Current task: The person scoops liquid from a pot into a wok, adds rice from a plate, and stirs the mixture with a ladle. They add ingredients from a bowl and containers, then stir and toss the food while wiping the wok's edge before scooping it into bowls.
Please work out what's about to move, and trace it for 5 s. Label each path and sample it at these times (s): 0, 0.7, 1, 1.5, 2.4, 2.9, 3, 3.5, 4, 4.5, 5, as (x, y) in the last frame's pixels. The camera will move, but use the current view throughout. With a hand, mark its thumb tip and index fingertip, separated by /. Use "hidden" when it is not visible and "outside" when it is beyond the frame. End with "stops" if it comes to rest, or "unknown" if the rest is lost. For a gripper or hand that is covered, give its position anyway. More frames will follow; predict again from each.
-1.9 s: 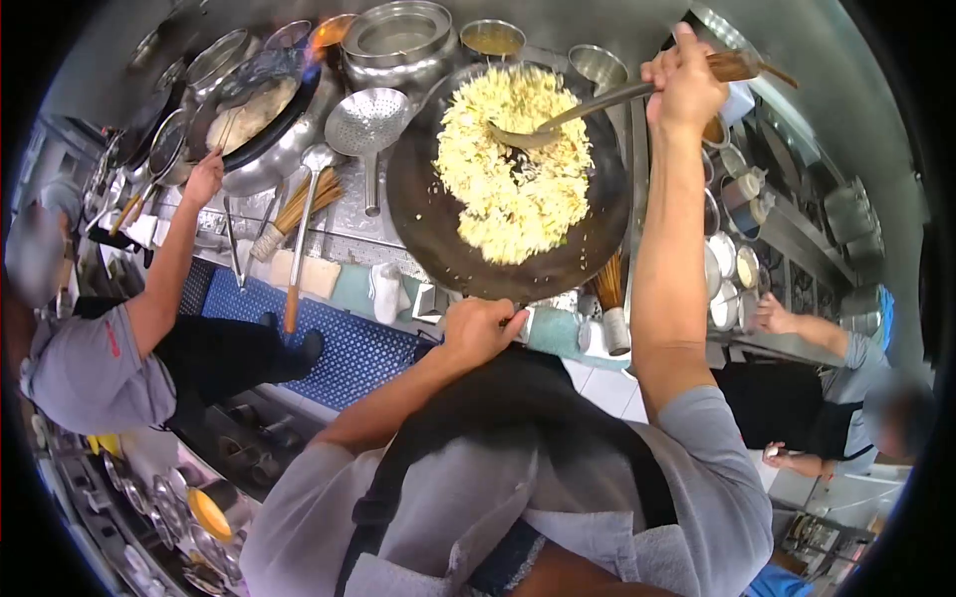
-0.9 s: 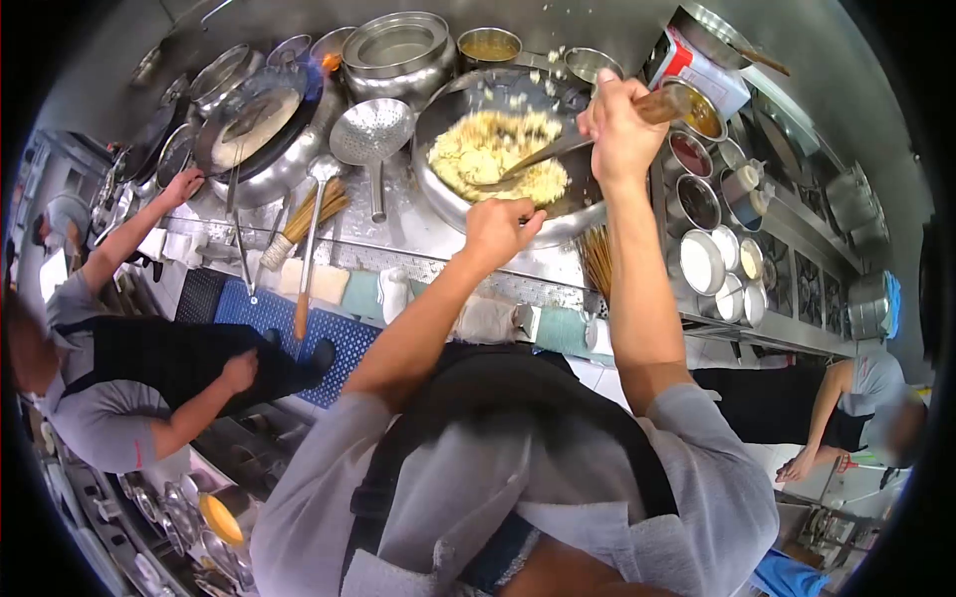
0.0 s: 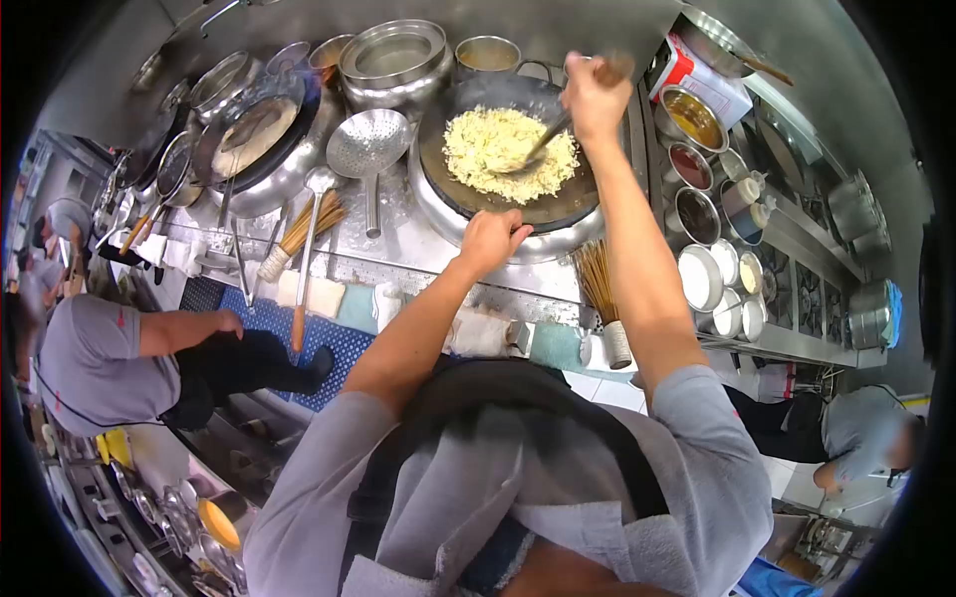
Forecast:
large black wok: (511, 154) (514, 152) (515, 152) (512, 153) (502, 181) (504, 164) (503, 184) (498, 204) (508, 159) (520, 155) (514, 185)
steel ladle with wooden handle: (554, 130) (579, 104) (519, 110) (524, 126) (585, 168) (543, 168) (565, 127) (590, 124) (624, 150) (556, 227) (637, 259)
left hand: (531, 228)/(516, 229) (529, 229)/(514, 231) (529, 228)/(513, 229) (529, 230)/(514, 230) (531, 259)/(511, 267) (532, 248)/(513, 258) (525, 293)/(506, 301) (525, 322)/(505, 327) (528, 245)/(511, 250) (527, 230)/(514, 230) (532, 241)/(516, 246)
right hand: (571, 56)/(577, 78) (607, 42)/(608, 62) (539, 55)/(545, 79) (537, 59)/(544, 83) (650, 64)/(663, 111) (571, 81)/(582, 121) (600, 47)/(610, 81) (652, 32)/(668, 75) (747, 159)/(735, 146) (607, 288)/(606, 263) (732, 326)/(720, 299)

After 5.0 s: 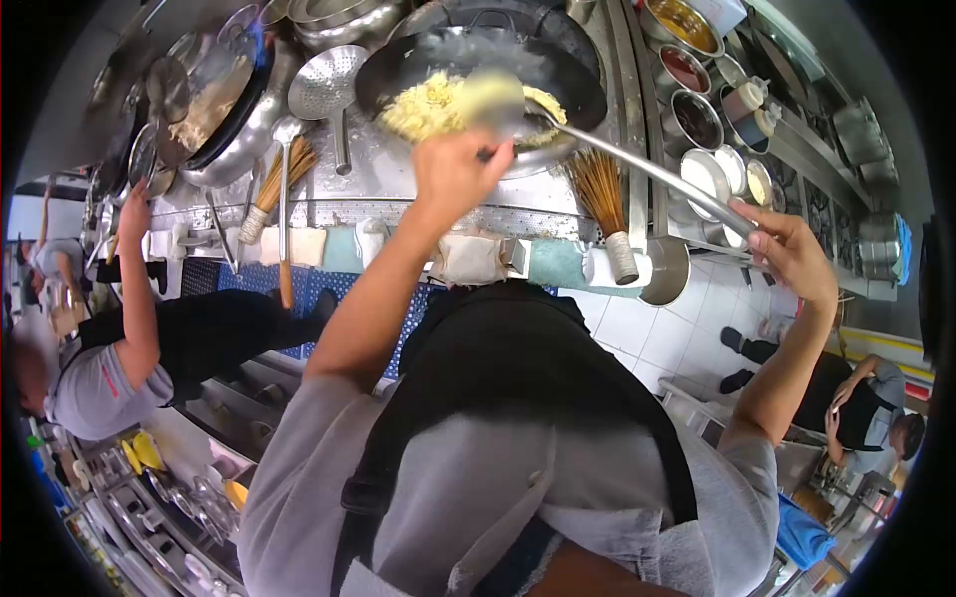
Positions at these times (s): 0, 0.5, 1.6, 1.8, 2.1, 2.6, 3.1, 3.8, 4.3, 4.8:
large black wok: (481, 90) (486, 72) (487, 62) (486, 62) (478, 58) (478, 58) (478, 58) (469, 69) (468, 98) (457, 91)
steel ladle with wooden handle: (635, 161) (610, 145) (531, 83) (517, 40) (557, 28) (492, 29) outside (545, 18) outside (541, 12)
left hand: (508, 147)/(491, 155) (515, 147)/(495, 157) (512, 140)/(498, 144) (510, 147)/(500, 130) (520, 183)/(561, 154) (638, 442)/(662, 401) (490, 253)/(499, 227) (506, 153)/(489, 170) (495, 222)/(471, 239) (506, 176)/(479, 196)
right hand: (750, 239)/(734, 207) (715, 215)/(694, 177) (585, 139)/(589, 109) (556, 2)/(566, 24) outside outside outside outside outside outside

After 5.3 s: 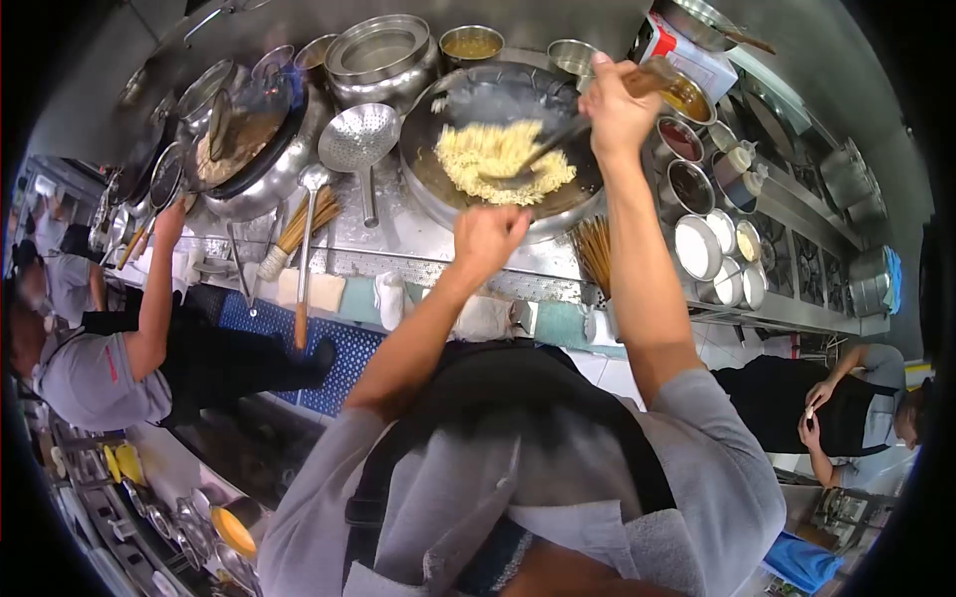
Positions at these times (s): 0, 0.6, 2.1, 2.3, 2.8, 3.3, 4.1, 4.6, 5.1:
large black wok: (503, 140) (513, 130) (529, 129) (516, 131) (513, 146) (550, 158) (551, 146) (544, 136) (544, 139)
steel ladle with wooden handle: (565, 134) (569, 92) (587, 98) (551, 100) (578, 143) (573, 119) (585, 131) (602, 193) (623, 208)
left hand: (529, 216)/(511, 233) (522, 207)/(511, 208) (523, 206)/(508, 209) (521, 206)/(505, 210) (534, 207)/(513, 227) (527, 221)/(502, 232) (522, 222)/(501, 239) (521, 198)/(501, 209) (519, 201)/(500, 211)
right hand: (594, 56)/(605, 83) (573, 8)/(581, 34) outside/(603, 17) (597, 47)/(597, 59) (611, 41)/(623, 65) (547, 48)/(553, 71) (586, 60)/(588, 76) (638, 251)/(641, 227) (663, 277)/(653, 241)

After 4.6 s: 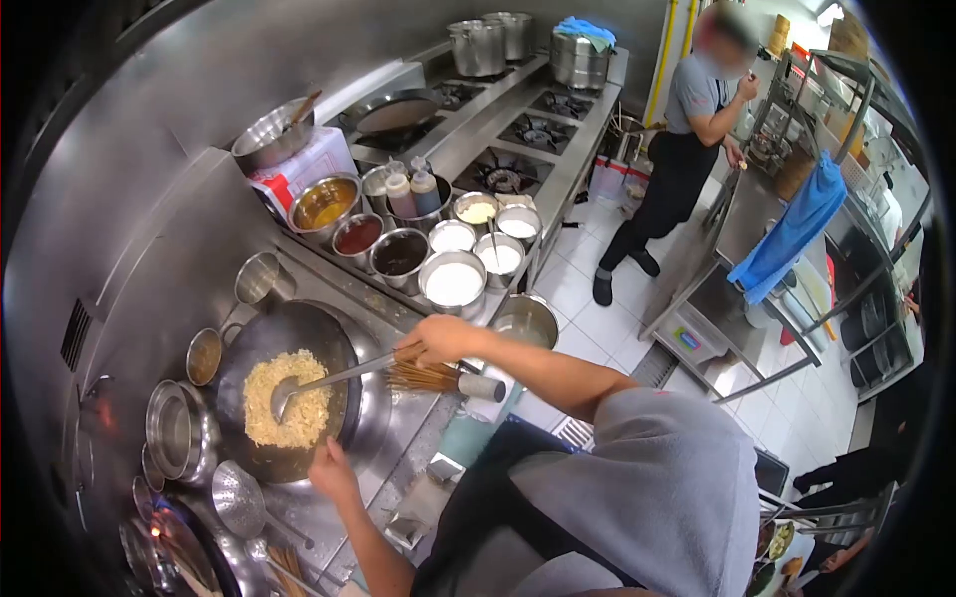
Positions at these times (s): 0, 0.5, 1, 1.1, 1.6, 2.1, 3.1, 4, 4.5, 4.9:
large black wok: (287, 391) (290, 391) (290, 434) (308, 456) (293, 465) (274, 428) (274, 428) (291, 443) (298, 461) (306, 460)
steel ladle with wooden handle: (351, 372) (361, 378) (353, 405) (341, 402) (328, 398) (291, 422) (237, 375) (236, 396) (227, 408) (233, 404)
small white cloth: (374, 562) (374, 562) (374, 562) (374, 562) (374, 562) (374, 562) (344, 530) (386, 504) (382, 522) (392, 521)
left hand: (330, 438)/(334, 456) (332, 440)/(336, 456) (363, 456)/(367, 476) (408, 492)/(411, 513) (385, 492)/(391, 509) (337, 461)/(325, 458) (334, 528)/(335, 511) (377, 494)/(371, 484) (366, 504)/(365, 494) (380, 509)/(380, 499)
right hand: (416, 361)/(397, 347) (438, 366)/(406, 355) (439, 374)/(416, 367) (425, 381)/(402, 372) (430, 384)/(408, 370) (308, 401)/(308, 391) (169, 324)/(185, 332) (176, 325)/(192, 334) (150, 327)/(175, 335) (159, 328)/(188, 336)

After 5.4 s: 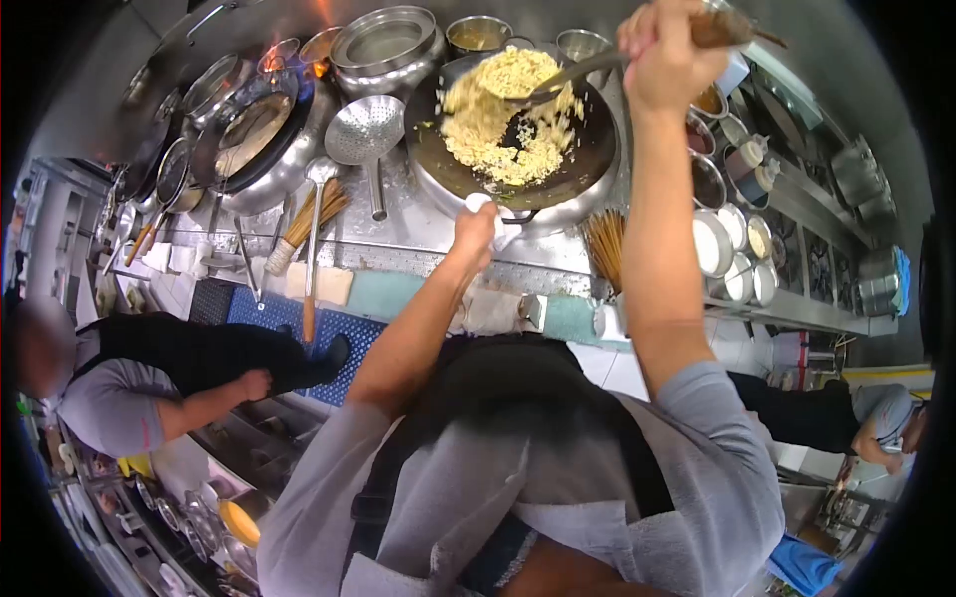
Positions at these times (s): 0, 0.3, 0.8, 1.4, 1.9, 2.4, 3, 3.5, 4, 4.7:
large black wok: (511, 131) (512, 126) (511, 126) (508, 125) (505, 138) (501, 168) (512, 137) (510, 129) (518, 132) (512, 183)
steel ladle with wooden handle: (590, 66) (560, 85) (539, 74) (547, 82) (561, 88) (574, 71) (570, 133) (588, 181) (605, 218) (605, 179)
small white cloth: (494, 219) (496, 210) (492, 199) (497, 198) (486, 235) (479, 284) (493, 214) (493, 197) (503, 203) (488, 311)
left hand: (494, 205)/(501, 202) (490, 183)/(501, 200) (491, 188)/(499, 189) (501, 186)/(502, 183) (492, 228)/(494, 222) (486, 272)/(486, 261) (500, 197)/(505, 197) (498, 187)/(500, 186) (502, 192)/(501, 185) (486, 285)/(492, 282)
right hand: outside/(659, 30) (565, 2)/(575, 25) outside/(547, 14) (548, 2)/(562, 20) (579, 2)/(587, 24) outside/(625, 19) (596, 34)/(614, 70) (658, 230)/(658, 211) (654, 280)/(650, 253) (655, 312)/(661, 263)

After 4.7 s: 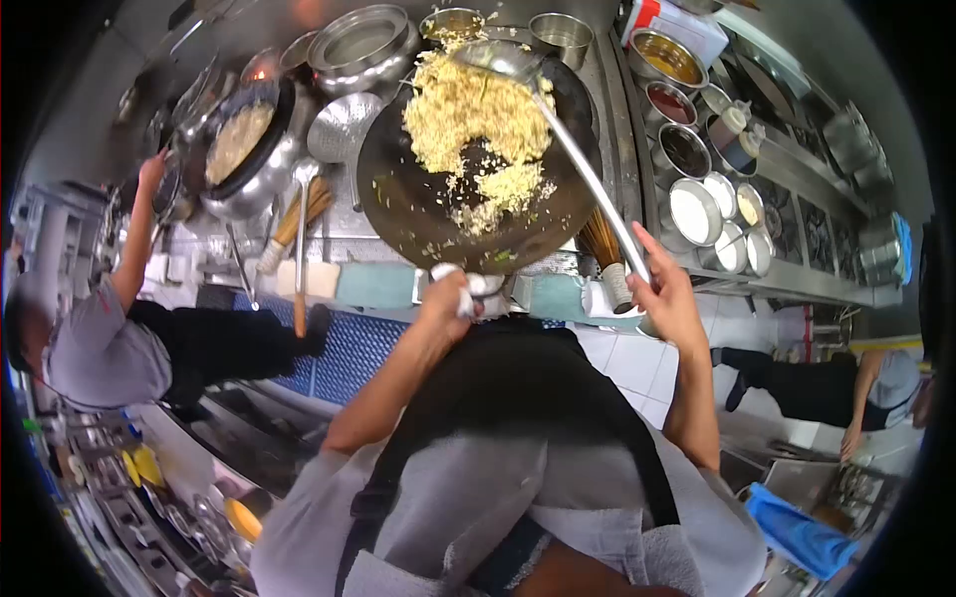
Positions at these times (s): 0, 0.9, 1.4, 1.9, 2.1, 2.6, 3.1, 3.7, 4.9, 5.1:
large black wok: (478, 161) (434, 262) (384, 549) outside (361, 593) (416, 526) (428, 533) (397, 550) (431, 531) (420, 549)
steel ladle with wooden handle: (569, 148) (540, 299) (457, 507) outside outside (343, 573) (358, 591) (373, 541) (478, 484) (459, 496)
small white cloth: (462, 288) (467, 380) (467, 560) (442, 594) (432, 585) (486, 535) (499, 539) hidden (500, 537) (489, 551)
left hand: (463, 265)/(469, 262) (475, 367)/(465, 353) (464, 557)/(454, 555) (437, 595)/(429, 591) (427, 587)/(421, 582) (483, 538)/(477, 528) (495, 542)/(490, 533) (461, 555)/(455, 554) (495, 539)/(490, 534) (485, 553)/(478, 548)
right hand: (634, 279)/(635, 228) (594, 320)/(564, 299) (510, 504)/(486, 489) (395, 594)/(384, 585) outside (376, 559)/(345, 555) (394, 569)/(364, 575) (492, 507)/(448, 518) (538, 469)/(511, 459) (514, 480)/(492, 473)

